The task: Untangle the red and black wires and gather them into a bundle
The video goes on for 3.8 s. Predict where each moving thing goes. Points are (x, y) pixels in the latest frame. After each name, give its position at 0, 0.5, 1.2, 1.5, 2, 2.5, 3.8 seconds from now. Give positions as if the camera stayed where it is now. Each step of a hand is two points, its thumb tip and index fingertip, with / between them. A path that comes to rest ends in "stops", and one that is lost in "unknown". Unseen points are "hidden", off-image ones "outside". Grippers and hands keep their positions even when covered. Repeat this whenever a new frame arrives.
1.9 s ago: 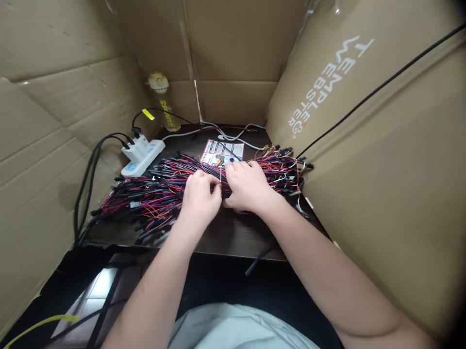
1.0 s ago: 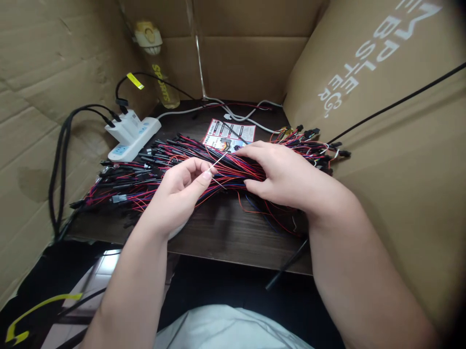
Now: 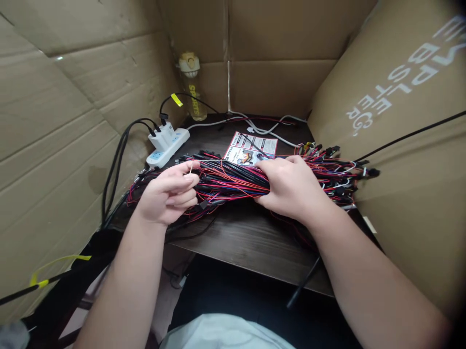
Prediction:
bundle of red and black wires: (240, 181) (226, 185) (232, 191) (232, 185) (235, 184) (232, 185) (241, 186)
white rubber band: (198, 165) (197, 167) (189, 165) (186, 167) (169, 161) (183, 154) (158, 176)
left hand: (195, 180)/(200, 167) (205, 179)/(203, 170) (193, 195)/(185, 180) (179, 176)/(176, 162) (157, 158)/(153, 160) (176, 155)/(165, 147) (141, 170)/(145, 169)
right hand: (258, 190)/(259, 179) (230, 189)/(215, 182) (202, 196)/(210, 150) (206, 191)/(210, 167) (217, 184)/(198, 174) (220, 185)/(208, 184) (194, 159)/(198, 165)

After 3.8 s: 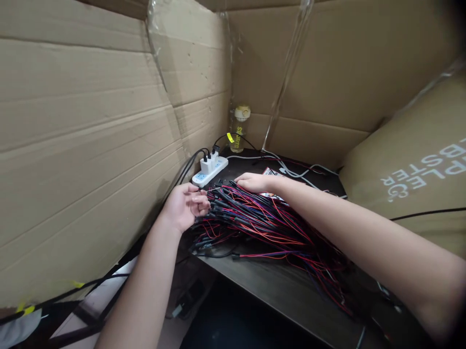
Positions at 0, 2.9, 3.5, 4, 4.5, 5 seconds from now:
bundle of red and black wires: (277, 221) (300, 215) (284, 216) (288, 215) (300, 211) (287, 222)
white rubber band: (211, 197) hidden (226, 202) (224, 208) (229, 212) (234, 215)
right hand: (236, 187)/(237, 192) (275, 169)/(279, 162) (247, 251)/(237, 204) (276, 201)/(273, 190) (308, 191)/(304, 178) (253, 216)/(248, 194)

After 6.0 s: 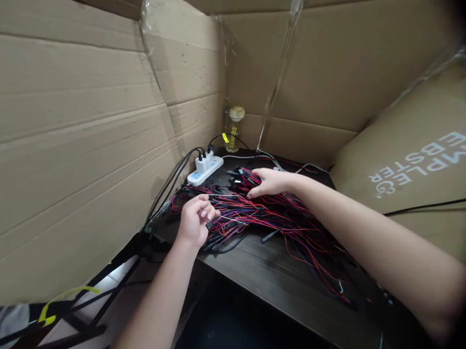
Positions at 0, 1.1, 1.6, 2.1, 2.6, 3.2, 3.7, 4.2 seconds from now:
bundle of red and black wires: (280, 208) (275, 195) (271, 196) (273, 193) (270, 195) (276, 198) (283, 196) (286, 198)
white rubber band: (227, 215) (237, 211) (195, 216) (186, 217) (178, 219) (219, 225) (241, 217) (236, 226)
left hand: (212, 202)/(208, 200) (252, 251)/(255, 250) (171, 231)/(172, 226) (142, 223)/(146, 212) (155, 210)/(162, 200) (219, 220)/(210, 218) (251, 221)/(237, 222) (246, 214)/(243, 223)
right hand: (249, 194)/(248, 179) (230, 223)/(216, 196) (226, 234)/(221, 219) (234, 227)/(228, 221) (241, 223)/(231, 217) (240, 201)/(236, 195) (238, 192)/(237, 186) (237, 196)/(236, 191)

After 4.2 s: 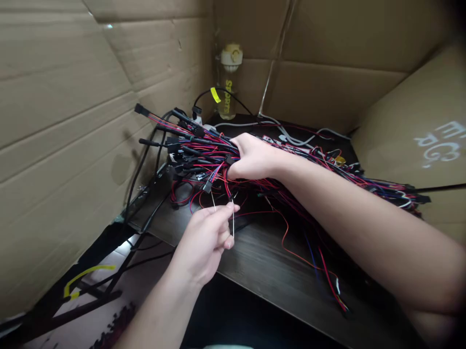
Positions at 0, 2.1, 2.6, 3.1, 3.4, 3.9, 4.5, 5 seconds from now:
bundle of red and black wires: (299, 174) (290, 175) (314, 150) (310, 158) (288, 166) (292, 173) (299, 178) (299, 178)
white rubber band: (229, 215) (207, 221) (216, 207) (218, 202) (212, 218) (221, 226) (224, 227) (235, 219)
single wire harness with black connectors: hidden hidden hidden hidden (230, 207) (230, 213) (226, 210) (236, 194)
left hand: (241, 200)/(239, 210) (193, 196)/(193, 203) (209, 203)/(207, 212) (217, 197)/(214, 206) (214, 208)/(211, 215) (218, 210)/(218, 218) (217, 213)/(217, 216) (230, 209)/(232, 213)
right hand: (230, 176)/(229, 168) (268, 160)/(264, 152) (326, 99)/(319, 112) (303, 111)/(294, 108) (251, 143)/(254, 137) (229, 176)/(223, 150) (227, 204)/(233, 213) (223, 181)/(234, 194)

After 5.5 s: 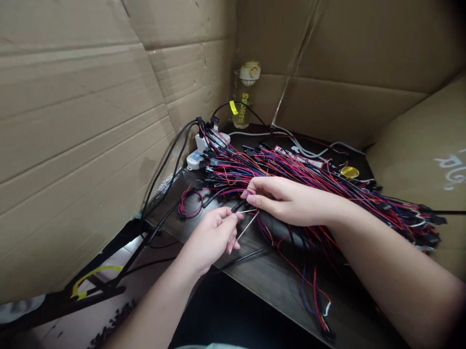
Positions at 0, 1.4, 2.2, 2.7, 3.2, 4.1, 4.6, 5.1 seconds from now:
white rubber band: (247, 223) (250, 216) (231, 212) (219, 220) (202, 221) (200, 224) (203, 228) hidden
single wire harness with black connectors: (248, 199) (256, 212) (242, 212) (247, 224) (289, 214) (282, 212) (238, 234) (169, 249)
left hand: (239, 213)/(242, 220) (269, 218)/(245, 224) (242, 200)/(222, 211) (238, 212)/(213, 221) (211, 207)/(220, 219) (200, 200)/(215, 221) (222, 220)/(216, 217) (229, 222)/(221, 221)
right hand: (245, 199)/(250, 204) (246, 200)/(253, 204) (233, 264)/(236, 230) (238, 276)/(259, 280) (310, 225)/(375, 235) (297, 215)/(319, 241) (244, 266)/(241, 230) (181, 245)/(183, 247)

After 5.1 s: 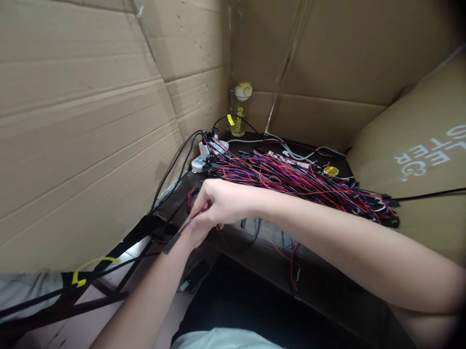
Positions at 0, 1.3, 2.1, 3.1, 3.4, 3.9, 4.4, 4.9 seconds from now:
white rubber band: hidden (221, 260) (234, 239) (226, 227) (216, 238) (222, 207) (212, 217) (198, 230)
single wire harness with black connectors: (183, 229) (219, 98) hidden hidden hidden hidden hidden hidden
single wire harness with black connectors: hidden hidden (287, 221) (307, 197) (336, 166) (389, 121) outside hidden
left hand: (230, 213)/(223, 213) (233, 247)/(227, 253) (240, 232)/(236, 233) (232, 219)/(225, 194) (230, 228)/(226, 198) (224, 200)/(220, 187) (210, 202)/(208, 199) (201, 221)/(202, 215)
right hand: (193, 224)/(194, 229) (217, 97)/(228, 112) (292, 226)/(279, 211) (316, 192)/(315, 191) (343, 149)/(344, 154) unknown

